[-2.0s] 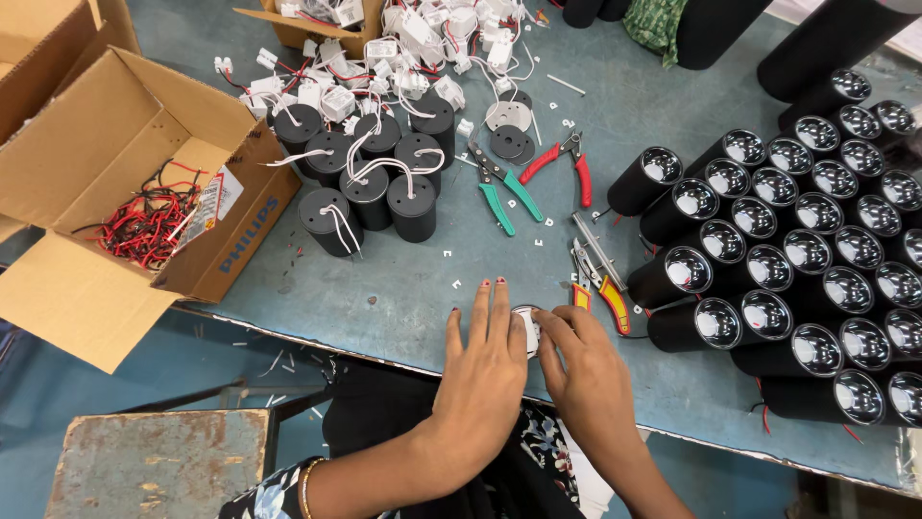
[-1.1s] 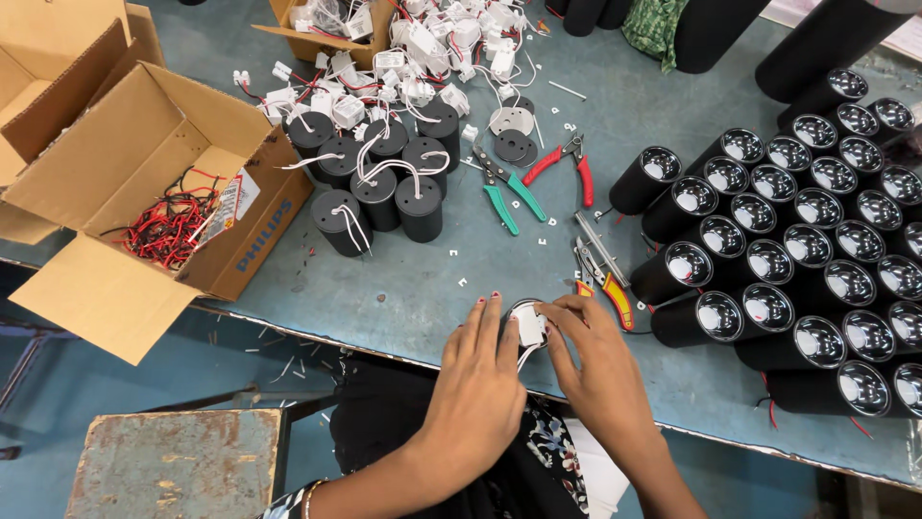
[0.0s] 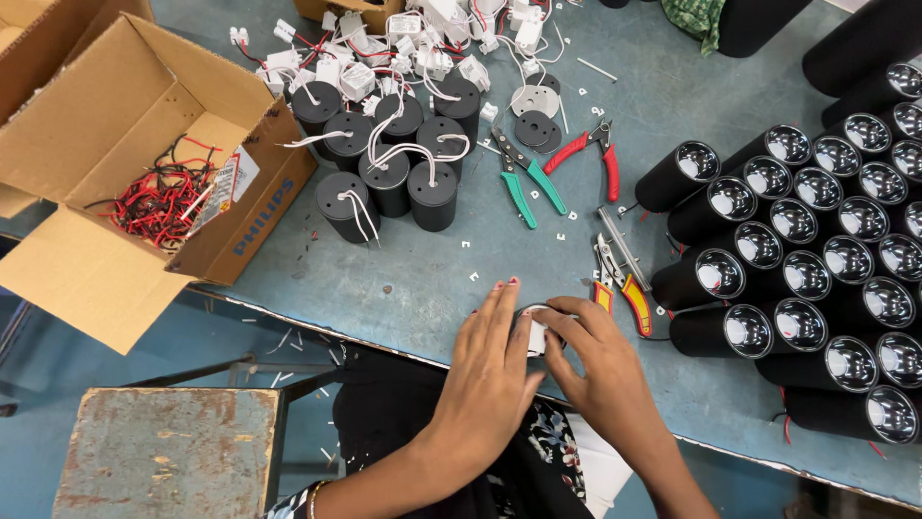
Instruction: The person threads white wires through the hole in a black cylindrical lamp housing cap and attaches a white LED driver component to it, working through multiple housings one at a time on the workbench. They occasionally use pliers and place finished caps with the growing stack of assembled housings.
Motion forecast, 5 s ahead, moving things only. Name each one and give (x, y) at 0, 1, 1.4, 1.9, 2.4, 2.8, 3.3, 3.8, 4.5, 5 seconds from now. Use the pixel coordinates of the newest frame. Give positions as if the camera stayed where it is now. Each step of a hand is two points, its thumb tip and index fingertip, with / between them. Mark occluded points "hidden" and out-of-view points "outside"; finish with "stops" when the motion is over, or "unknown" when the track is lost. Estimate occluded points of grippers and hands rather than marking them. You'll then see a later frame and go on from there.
round black cap with holes and grey underside: (534, 128) (534, 128) (534, 128) (534, 128) (534, 128) (542, 130) (548, 152) (555, 182) (441, 339) (450, 375)
left hand: (538, 377)/(524, 310) (516, 365)/(520, 310) (524, 371)/(525, 310) (508, 331)/(520, 300) (504, 244)/(503, 214) (547, 144)/(532, 117) (551, 134)/(534, 91) (566, 197)/(552, 138) (428, 357)/(442, 316) (425, 369)/(458, 343)
right hand: (545, 342)/(537, 314) (550, 343)/(537, 308) (560, 338)/(543, 311) (574, 333)/(562, 314) (575, 345)/(579, 306) (518, 372)/(564, 304) (520, 367)/(524, 328) (499, 376)/(498, 361) (485, 402)/(482, 390) (484, 375)/(488, 364)

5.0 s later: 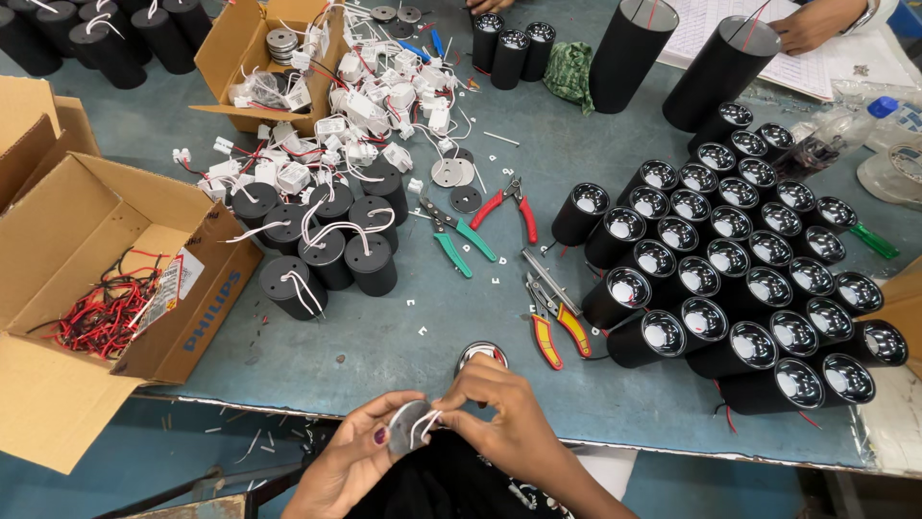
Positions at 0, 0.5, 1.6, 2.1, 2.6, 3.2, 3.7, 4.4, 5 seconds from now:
round black cap with holes and grey underside: (411, 428) (400, 423) (375, 383) (385, 393) (393, 395) (407, 402) (461, 383) (500, 387) (494, 391)
left hand: (385, 427)/(418, 397) (372, 418)/(406, 398) (353, 381)/(402, 366) (358, 390)/(402, 357) (367, 396)/(403, 378) (395, 395)/(409, 385) (443, 368)/(443, 364) (448, 367)/(456, 305) (472, 414)/(493, 343)
right hand: (439, 420)/(441, 408) (448, 410)/(432, 385) (429, 408)/(421, 395) (436, 400)/(424, 386) (430, 404)/(420, 391) (423, 412)/(416, 396) (473, 392)/(470, 371) (524, 397)/(512, 383) (499, 429)/(513, 390)

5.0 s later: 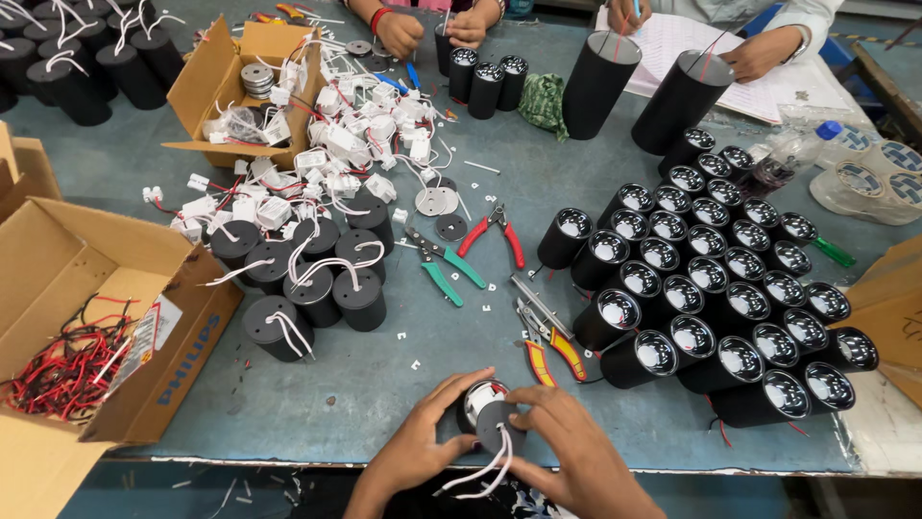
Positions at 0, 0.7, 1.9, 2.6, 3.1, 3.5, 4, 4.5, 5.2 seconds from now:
round black cap with holes and grey underside: (498, 427) (530, 421) (500, 412) (498, 418) (500, 415) (497, 416) (497, 418) (502, 415) (503, 410)
white LED driver with white wires: (481, 399) (499, 410) hidden hidden hidden hidden hidden hidden hidden
left hand: (472, 450)/(489, 374) (510, 452)/(503, 379) (500, 450)/(497, 384) (504, 446)/(494, 386) (500, 448)/(492, 387) (506, 453)/(493, 388) (500, 442)/(493, 382) stops
right hand: (503, 465)/(514, 423) (524, 463)/(511, 395) (510, 445)/(505, 386) (522, 451)/(486, 397) (511, 445)/(485, 392) (488, 410)/(508, 390) (514, 454)/(493, 405) (513, 455)/(489, 394) (508, 440)/(493, 386)

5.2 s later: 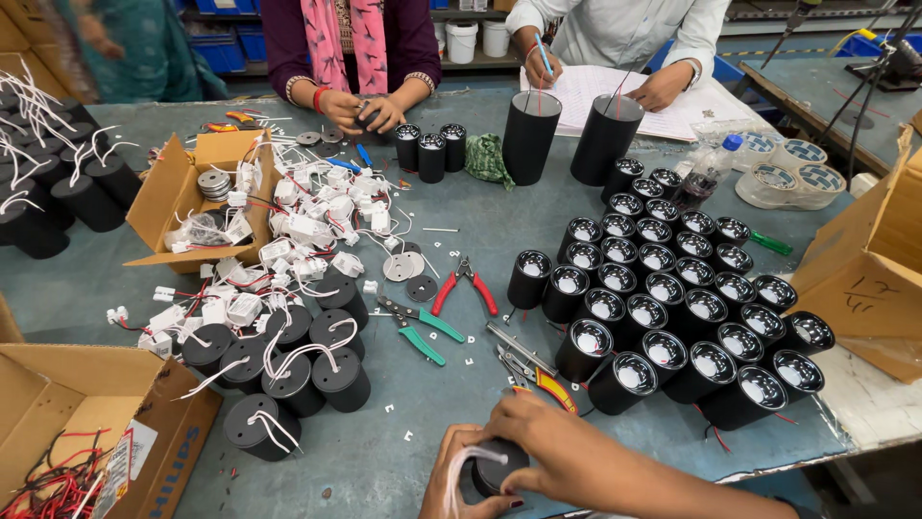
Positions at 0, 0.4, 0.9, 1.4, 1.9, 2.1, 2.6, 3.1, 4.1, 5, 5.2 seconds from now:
right hand: (512, 494)/(488, 441) (511, 496)/(485, 441) (518, 494)/(486, 451) (495, 493)/(511, 439) (525, 496)/(481, 444) (513, 496)/(499, 442) (523, 501)/(488, 443) (491, 488)/(514, 433) (514, 499)/(482, 447) (520, 496)/(481, 451) (516, 495)/(485, 443)

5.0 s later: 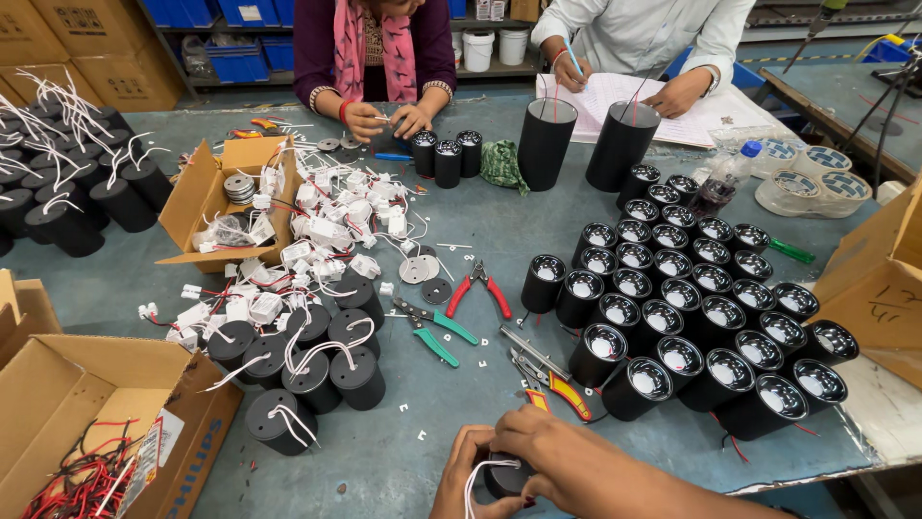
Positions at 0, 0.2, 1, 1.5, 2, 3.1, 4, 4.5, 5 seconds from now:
right hand: (532, 498)/(494, 452) (528, 496)/(497, 444) (521, 504)/(488, 449) (497, 496)/(509, 438) (532, 506)/(492, 454) (528, 503)/(487, 445) (522, 509)/(482, 451) (528, 498)/(483, 454) (533, 489)/(494, 459)

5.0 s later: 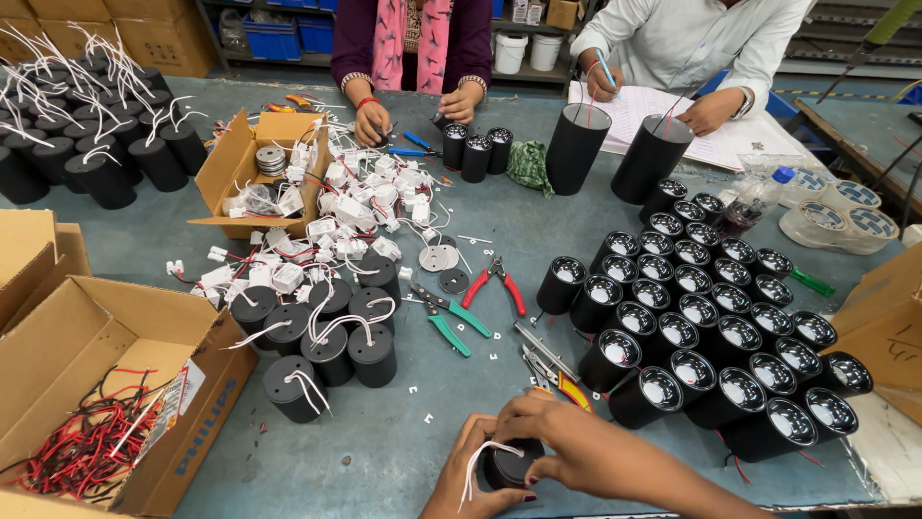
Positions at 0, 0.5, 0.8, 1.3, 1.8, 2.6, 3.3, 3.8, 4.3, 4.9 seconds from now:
black cylindrical lamp housing: (507, 466) (505, 465) (508, 466) (507, 467) (507, 465) (503, 467) (513, 450) (511, 393) (480, 348) (472, 340)
round black cap with holes and grey underside: (517, 456) (513, 458) (518, 458) (517, 459) (515, 456) (516, 461) (521, 451) (518, 388) (489, 345) (481, 335)
left hand: (530, 498)/(514, 435) (528, 501)/(509, 436) (529, 496)/(517, 431) (529, 498)/(513, 433) (525, 497)/(514, 432) (512, 503)/(525, 431) (500, 483)/(531, 453) (528, 427)/(532, 378) (497, 369)/(478, 335) (489, 361)/(471, 327)
right hand: (536, 482)/(501, 449) (506, 456)/(504, 426) (529, 494)/(498, 435) (539, 490)/(503, 449) (520, 489)/(508, 429) (527, 492)/(493, 444) (534, 446)/(520, 429) (529, 413)/(504, 359) (492, 352)/(488, 321) (496, 349)/(479, 315)

